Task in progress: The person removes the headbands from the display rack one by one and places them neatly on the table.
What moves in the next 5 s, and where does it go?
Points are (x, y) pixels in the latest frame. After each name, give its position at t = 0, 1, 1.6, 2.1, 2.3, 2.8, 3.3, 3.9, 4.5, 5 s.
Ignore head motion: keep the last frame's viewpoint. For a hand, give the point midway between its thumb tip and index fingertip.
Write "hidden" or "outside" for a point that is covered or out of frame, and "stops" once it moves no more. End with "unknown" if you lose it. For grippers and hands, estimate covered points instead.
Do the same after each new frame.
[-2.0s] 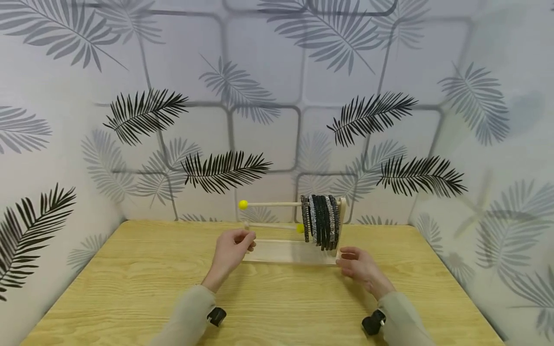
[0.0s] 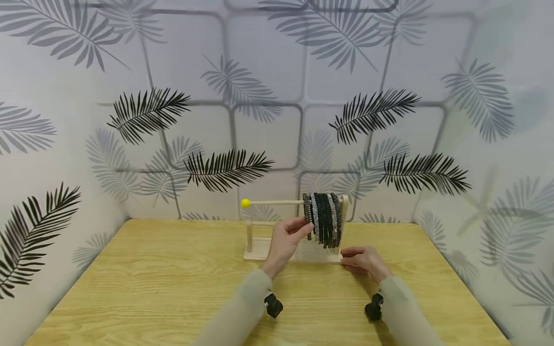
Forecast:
dark studded headband: (307, 214) (291, 216) (270, 216) (259, 215) (255, 215) (252, 212) (250, 209) (245, 205) (237, 209) (221, 222)
left hand: (310, 218) (293, 216) (273, 212) (262, 208) (257, 209) (252, 205) (246, 203) (241, 201) (240, 210) (224, 219)

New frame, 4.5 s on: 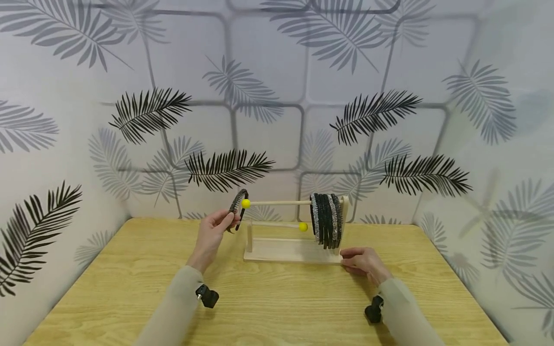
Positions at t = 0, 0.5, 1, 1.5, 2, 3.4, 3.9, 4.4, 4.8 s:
dark studded headband: (237, 210) (221, 222) (207, 223) (204, 230) (197, 237) (157, 235) (143, 238) (134, 238) (135, 237)
left hand: (241, 210) (225, 219) (215, 224) (212, 227) (209, 234) (176, 236) (167, 243) (159, 241) (159, 240)

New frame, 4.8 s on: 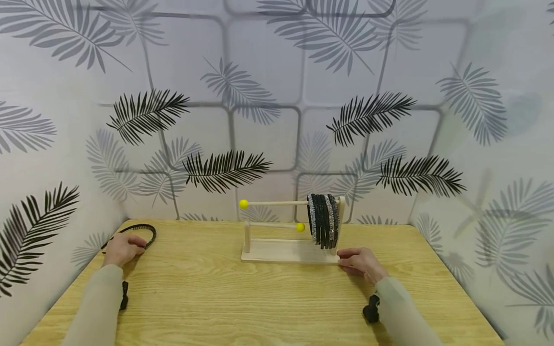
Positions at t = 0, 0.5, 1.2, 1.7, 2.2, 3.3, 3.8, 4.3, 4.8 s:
left hand: (157, 241) (157, 239) (156, 238) (164, 232) (188, 230) (216, 225) (228, 222) (243, 220) (254, 221)

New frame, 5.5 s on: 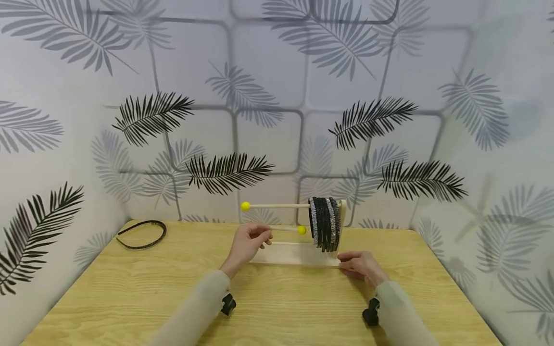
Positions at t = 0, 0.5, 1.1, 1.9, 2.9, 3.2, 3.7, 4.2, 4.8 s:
silver rhinestone headband: (313, 220) (313, 220) (313, 220) (313, 220) (281, 216) (275, 214) (260, 211) (256, 213) (251, 212)
left hand: (274, 226) (291, 230) (310, 230) (315, 221) (284, 212) (274, 209) (257, 204) (252, 205) (244, 203)

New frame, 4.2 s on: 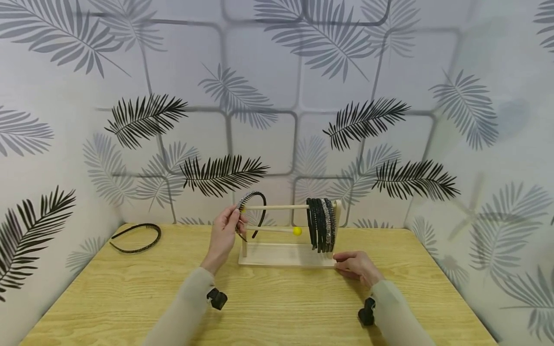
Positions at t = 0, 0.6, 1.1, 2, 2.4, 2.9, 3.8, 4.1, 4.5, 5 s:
silver rhinestone headband: (252, 214) (247, 213) (237, 213) (223, 221) (214, 223) (206, 226) (198, 231) (193, 232) (182, 238) (180, 237)
left hand: (247, 206) (239, 204) (234, 206) (225, 212) (220, 215) (216, 222) (214, 228) (212, 229) (207, 238) (205, 238)

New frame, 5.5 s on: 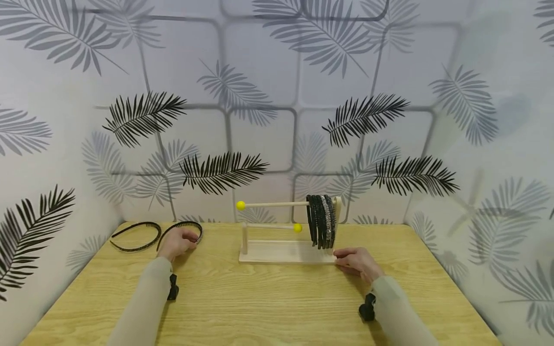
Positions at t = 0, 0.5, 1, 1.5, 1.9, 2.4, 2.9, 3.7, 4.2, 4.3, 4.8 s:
left hand: (205, 237) (203, 225) (215, 220) (226, 217) (236, 219) (255, 220) (273, 222) (299, 222) (311, 222) (313, 221) (314, 217)

